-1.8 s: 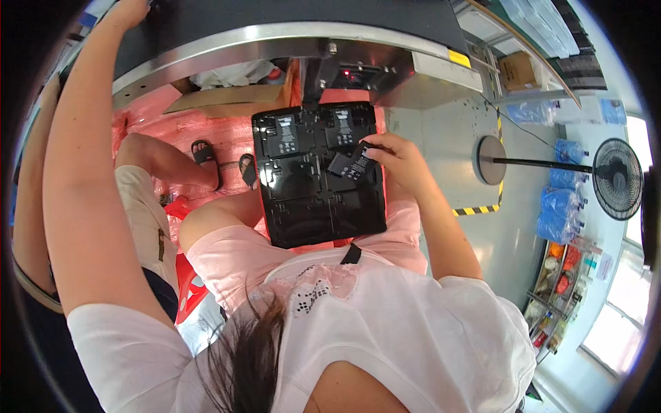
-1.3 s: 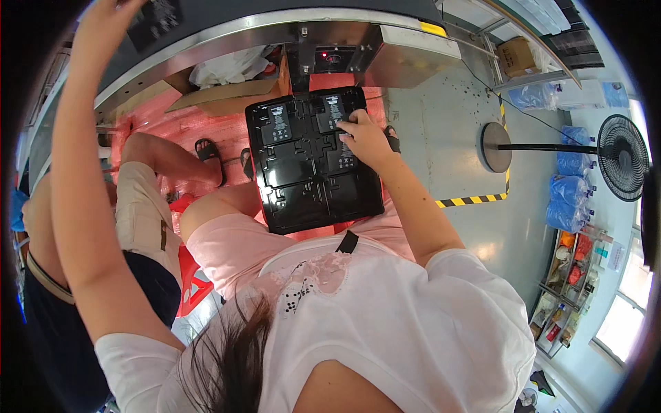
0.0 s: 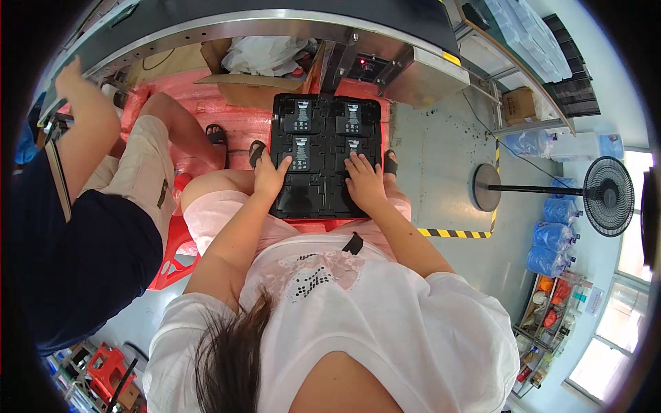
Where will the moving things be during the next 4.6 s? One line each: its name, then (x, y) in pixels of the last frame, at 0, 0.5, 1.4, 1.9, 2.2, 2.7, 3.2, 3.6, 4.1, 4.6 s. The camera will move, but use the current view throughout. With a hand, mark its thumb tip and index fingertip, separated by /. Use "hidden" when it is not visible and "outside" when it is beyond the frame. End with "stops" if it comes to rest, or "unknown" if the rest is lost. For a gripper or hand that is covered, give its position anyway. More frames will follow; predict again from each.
black phone battery: hidden hidden outside (392, 151) (359, 200) (346, 193) (345, 193) (346, 192) (343, 200) (343, 200)
black phone battery: hidden hidden outside (233, 36) (257, 87) (297, 171) (296, 192) (294, 195) (290, 202) (290, 202)
black plastic six-slot tray: hidden hidden (115, 44) (115, 44) (115, 44) (115, 44) (115, 44) (115, 44) (115, 44) (335, 38)
left hand: (290, 159)/(263, 146) (287, 157)/(266, 139) (257, 15)/outside outside unknown
right hand: (349, 180)/(348, 158) (358, 49)/(353, 41) outside (398, 157)/(396, 148) (354, 197)/(353, 189) (338, 213)/(335, 190) (346, 218)/(337, 203) (348, 216)/(339, 202) (417, 70)/(402, 75) (364, 138)/(357, 115)

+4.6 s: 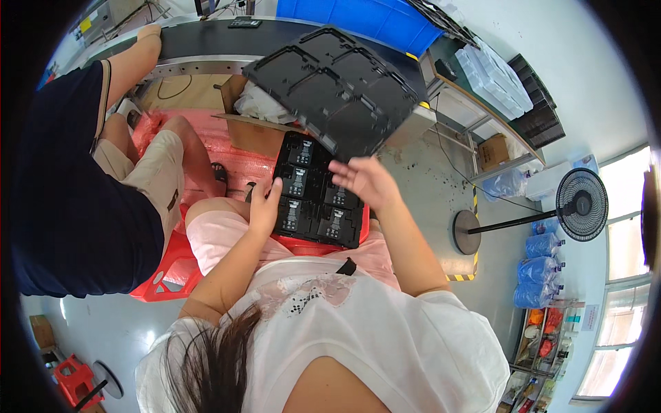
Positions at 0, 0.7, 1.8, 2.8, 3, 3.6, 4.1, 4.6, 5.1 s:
black plastic six-slot tray: (333, 91) (302, 118) (309, 196) (318, 189) stops
black phone battery: (245, 23) (245, 23) (245, 23) (423, 84) (363, 173) (347, 163) stops
black phone battery: hidden hidden (226, 24) (298, 30) (309, 29) (311, 102) (300, 153) stops
black phone battery: hidden hidden hidden (260, 14) (260, 14) (260, 14) (260, 14) (325, 28) (369, 45)
left hand: (278, 183)/(266, 177) (224, 155)/(181, 125) (267, 187)/(261, 182) (296, 32)/(296, 19) (307, 30)/(294, 12) (302, 85)/(298, 97) (292, 157)/(285, 158) (296, 159)/(290, 140) (285, 105)/(284, 94)
right hand: (355, 161)/(350, 146) (424, 145)/(415, 128) (408, 162)/(406, 174) (436, 86)/(434, 87) (366, 158)/(366, 158) (334, 188)/(339, 169) (334, 194)/(337, 176) (339, 180)/(341, 158) (378, 50)/(392, 53)

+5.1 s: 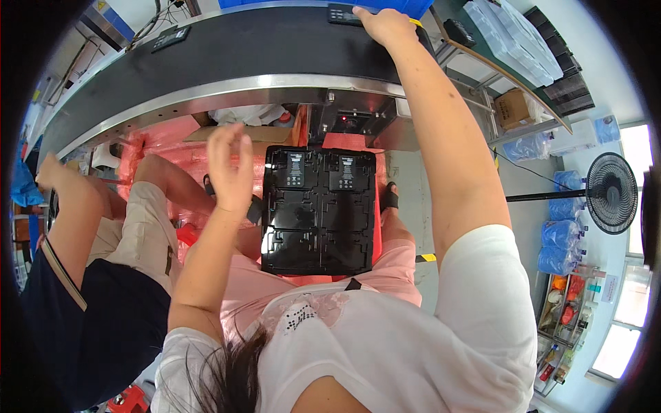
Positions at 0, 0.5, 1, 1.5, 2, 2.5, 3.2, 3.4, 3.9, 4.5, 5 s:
black phone battery: (348, 14) (367, 18) (355, 216) (346, 211) stops
black phone battery: (170, 39) (210, 27) (235, 76) (286, 170) (290, 206) (292, 206) (293, 208) (293, 218) stops
black phone battery: hidden hidden hidden hidden (174, 117) (174, 117) (174, 117) (174, 117) (174, 117) (353, 6) (382, 201)
left hand: (246, 139)/(241, 126) (197, 30)/(199, 9) (253, 30)/(223, 19) (295, 181)/(263, 169) (285, 202)/(267, 203) (286, 241)/(273, 218) (284, 227)/(288, 210) (295, 242)/(287, 217) (283, 241)/(270, 231) (220, 122)/(209, 97) (226, 13)/(261, 4)
right hand: (361, 19)/(382, 20) (373, 17)/(381, 16) (354, 212)/(360, 208) (330, 249)/(333, 223) (334, 246)/(334, 221) (334, 255)/(331, 232) (347, 249)/(347, 226) (347, 249)/(347, 226) (341, 163)/(339, 153) (359, 15)/(401, 17) (379, 202)/(379, 190)

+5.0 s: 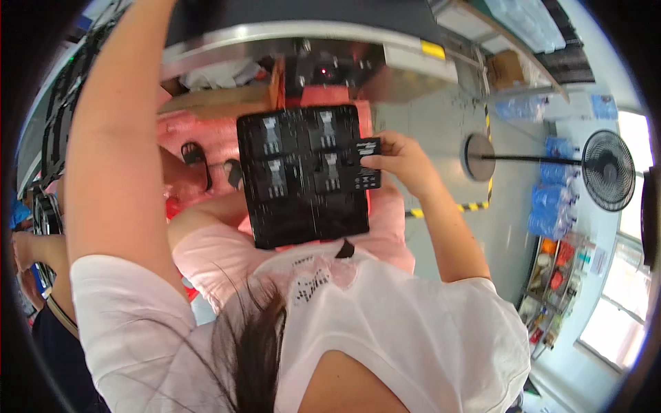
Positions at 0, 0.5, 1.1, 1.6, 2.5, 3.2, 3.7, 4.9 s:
black phone battery: (368, 163) (335, 220) (336, 212) (337, 206) (339, 201) hidden hidden hidden
black phone battery: hidden hidden (287, 225) (289, 223) (286, 207) hidden hidden hidden
black plastic tray with tape scrap: (67, 98) (67, 98) (67, 98) (67, 98) (317, 13) (255, 162) (261, 173) (298, 169)
left hand: outside (246, 52)/(202, 22) (291, 221)/(250, 197) (288, 212)/(246, 189) (285, 213)/(240, 199) (190, 229)/(198, 218) (207, 245)/(215, 224) (247, 192)/(238, 189)
right hand: (365, 161)/(364, 148) (334, 213)/(341, 193) (343, 231)/(330, 212) (343, 228)/(331, 209) (372, 80)/(369, 55) (279, 289)/(264, 283) (325, 237)/(328, 202) (455, 80)/(451, 72)

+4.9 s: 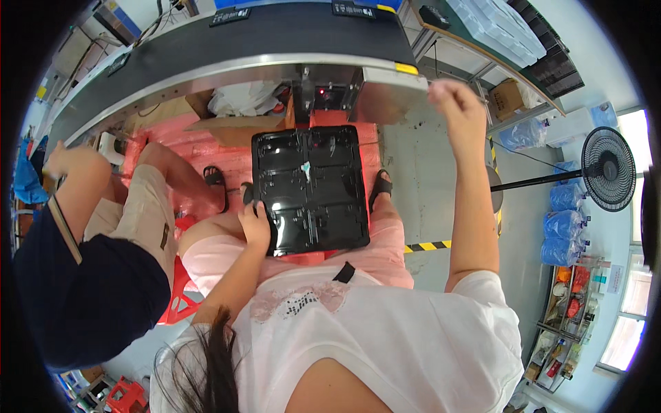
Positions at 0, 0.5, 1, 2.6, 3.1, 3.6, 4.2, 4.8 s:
black phone battery: (353, 10) (400, 23) (360, 157) (334, 151) stops
black phone battery: (118, 64) (118, 64) (118, 64) (118, 64) (331, 5) (339, 161) (336, 186) (337, 188)
black phone battery: hidden hidden hidden (154, 43) (207, 21) (229, 73) (272, 162) (291, 190)
left hand: (260, 203)/(252, 202) (275, 107)/(272, 104) (327, 19)/outside (264, 167)/(246, 153) (210, 22)/(209, 16) (214, 25)/(227, 11) (278, 172)/(255, 137) (289, 197)/(261, 177)
right hand: (431, 90)/(430, 85) (406, 23)/(421, 32) (369, 144)/(366, 139) (312, 29)/(318, 25) (343, 8)/(373, 10) (342, 166)/(344, 159) (326, 233)/(329, 204) (329, 227)/(330, 200)

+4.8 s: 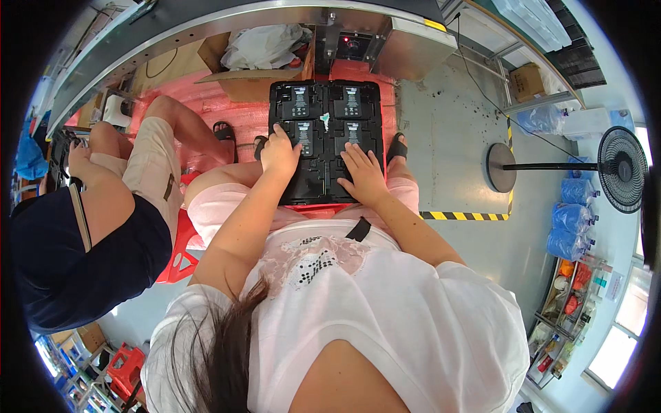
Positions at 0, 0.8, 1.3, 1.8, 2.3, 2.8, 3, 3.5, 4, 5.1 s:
black phone battery: hidden hidden outside (389, 65) (353, 176) stops
black phone battery: (143, 10) (143, 10) (143, 10) (206, 26) (299, 72) (293, 173) (300, 174) stops
black plastic six-slot tray: hidden (143, 43) (143, 43) (143, 43) (143, 43) (143, 43) (143, 43) hidden hidden (368, 12)
left hand: (301, 147)/(273, 126) (297, 144)/(262, 131) (275, 68)/(265, 56) outside (296, 88)/(277, 48) (298, 184)/(260, 157) (296, 188)/(264, 161) (301, 188)/(279, 164) (301, 188)/(281, 168) (286, 180)/(267, 154)
right hand: (341, 180)/(344, 152) (334, 88)/(322, 80) outside (397, 72)/(398, 66) (355, 184)/(363, 161) (352, 208)/(344, 184) (353, 206)/(347, 183) (350, 202)/(346, 179) (350, 200)/(349, 177) (411, 41)/(400, 18)

